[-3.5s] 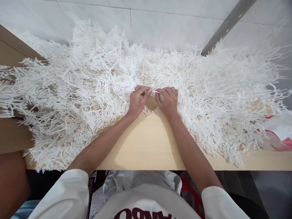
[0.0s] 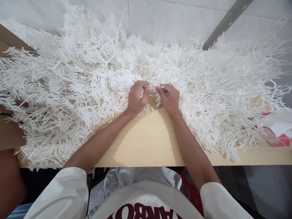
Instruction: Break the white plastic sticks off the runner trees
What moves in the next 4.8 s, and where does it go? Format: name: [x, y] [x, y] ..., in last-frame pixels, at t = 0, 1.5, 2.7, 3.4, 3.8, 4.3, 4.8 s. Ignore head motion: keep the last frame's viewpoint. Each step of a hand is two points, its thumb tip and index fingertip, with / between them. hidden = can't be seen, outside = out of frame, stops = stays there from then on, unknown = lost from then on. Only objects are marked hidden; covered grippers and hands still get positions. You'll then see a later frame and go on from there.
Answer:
left hand: [149, 86]/[150, 87] [155, 90]/[155, 88] [156, 90]/[154, 89] [150, 88]/[153, 89] [159, 92]/[156, 95] [154, 88]/[150, 92] [149, 86]/[150, 88]

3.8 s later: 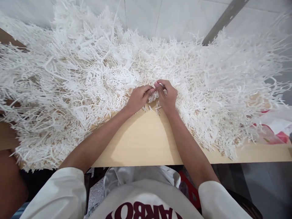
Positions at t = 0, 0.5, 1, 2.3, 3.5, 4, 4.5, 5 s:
small white plastic runner tree: [159, 86] [158, 89] [162, 86] [154, 92] [158, 88] [153, 94] [154, 91] [150, 94]
left hand: [156, 90]/[154, 94] [152, 86]/[148, 91] [147, 84]/[147, 86] [147, 84]/[146, 87] [152, 86]/[151, 88] [147, 84]/[145, 90] [151, 86]/[151, 86] [143, 83]/[142, 85]
right hand: [156, 84]/[154, 84] [152, 87]/[150, 88] [156, 83]/[154, 85] [148, 91]/[146, 91] [151, 87]/[149, 88] [149, 91]/[146, 92] [154, 87]/[149, 88] [151, 90]/[147, 91]

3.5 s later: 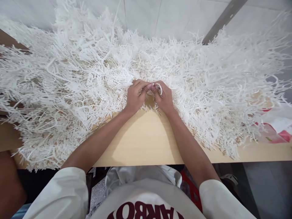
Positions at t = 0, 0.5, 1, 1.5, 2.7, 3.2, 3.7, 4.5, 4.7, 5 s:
small white plastic runner tree: [158, 88] [153, 93] [154, 91] [151, 94] [163, 86] [160, 85] [162, 86] [160, 89] stops
left hand: [153, 85]/[152, 87] [148, 84]/[146, 90] [151, 85]/[151, 86] [144, 83]/[143, 85] [142, 82]/[145, 82] [152, 85]/[152, 87] [151, 85]/[151, 84] [150, 83]/[149, 86] stops

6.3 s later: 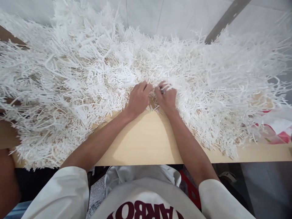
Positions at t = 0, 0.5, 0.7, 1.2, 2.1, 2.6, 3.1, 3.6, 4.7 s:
small white plastic runner tree: [166, 88] [167, 89] [166, 90] [164, 86] [155, 96] [160, 89] [161, 88] [160, 90] [160, 87]
left hand: [149, 89]/[150, 93] [154, 86]/[155, 81] [154, 86]/[155, 84] [157, 88]/[155, 84] [148, 82]/[147, 87] [150, 81]/[151, 83] [153, 84]/[153, 85] [151, 83]/[150, 86] [153, 85]/[154, 77]
right hand: [154, 86]/[155, 91] [156, 85]/[153, 83] [154, 86]/[152, 84] [155, 85]/[153, 84] [152, 92]/[145, 91] [149, 88]/[150, 83] [151, 87]/[149, 83] [150, 89]/[148, 88] [152, 86]/[150, 86]

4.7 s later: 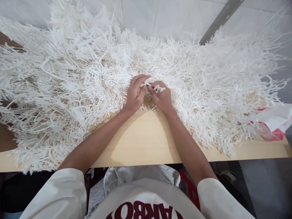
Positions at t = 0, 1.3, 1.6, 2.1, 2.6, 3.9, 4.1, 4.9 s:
small white plastic runner tree: [157, 88] [158, 89] [154, 84] [153, 83] [152, 85] [155, 84] [153, 82] [156, 84]
left hand: [149, 85]/[151, 78] [155, 89]/[153, 89] [146, 82]/[144, 83] [144, 82]/[143, 78] [141, 80]/[139, 81] [151, 85]/[152, 84] [153, 87]/[152, 85] [147, 84]/[148, 87]
right hand: [149, 87]/[147, 87] [149, 88]/[153, 81] [148, 88]/[152, 78] [153, 87]/[154, 74] [152, 89]/[152, 73] [150, 87]/[153, 73] [150, 88]/[152, 72] [148, 90]/[154, 72]

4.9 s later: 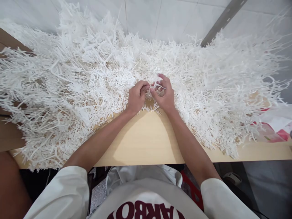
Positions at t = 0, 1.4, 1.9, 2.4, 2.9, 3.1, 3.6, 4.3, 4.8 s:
small white plastic runner tree: [158, 85] [155, 88] [152, 91] [152, 93] [162, 85] [161, 86] [156, 85] [153, 88] [152, 87]
left hand: [150, 85]/[150, 88] [151, 85]/[151, 88] [147, 87]/[149, 88] [148, 85]/[146, 89] [146, 82]/[149, 82] [148, 82]/[151, 82] [153, 87]/[150, 89] [149, 84]/[147, 88] [148, 86]/[147, 88]
right hand: [151, 90]/[156, 73] [149, 89]/[152, 93] [150, 90]/[149, 92] [149, 93]/[148, 96] [155, 85]/[154, 83] [153, 87]/[153, 85] [152, 88]/[151, 83] [150, 89]/[149, 86] [151, 87]/[150, 86]

